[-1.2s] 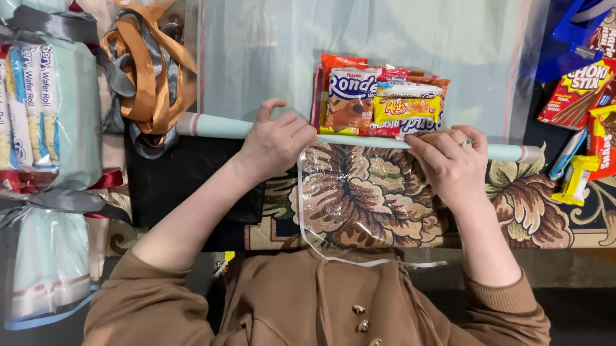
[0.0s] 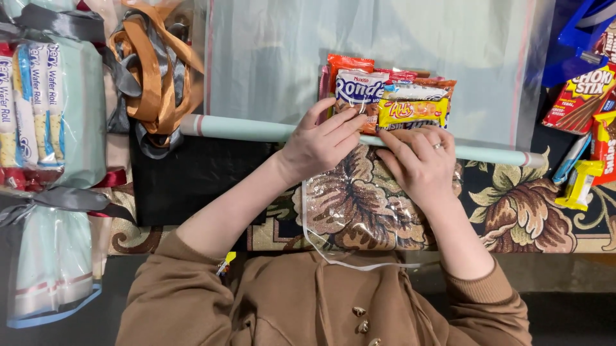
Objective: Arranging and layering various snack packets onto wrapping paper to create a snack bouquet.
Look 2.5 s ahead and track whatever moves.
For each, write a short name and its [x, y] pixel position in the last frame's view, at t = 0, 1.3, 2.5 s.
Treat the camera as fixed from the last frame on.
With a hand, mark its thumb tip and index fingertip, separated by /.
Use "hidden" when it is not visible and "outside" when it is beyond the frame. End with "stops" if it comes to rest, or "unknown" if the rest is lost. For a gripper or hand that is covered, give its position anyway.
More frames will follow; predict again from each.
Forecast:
left hand: [359, 131]/[358, 135] [369, 130]/[372, 128] [374, 127]/[368, 128]
right hand: [379, 146]/[380, 132] [385, 137]/[384, 126] [416, 132]/[418, 128]

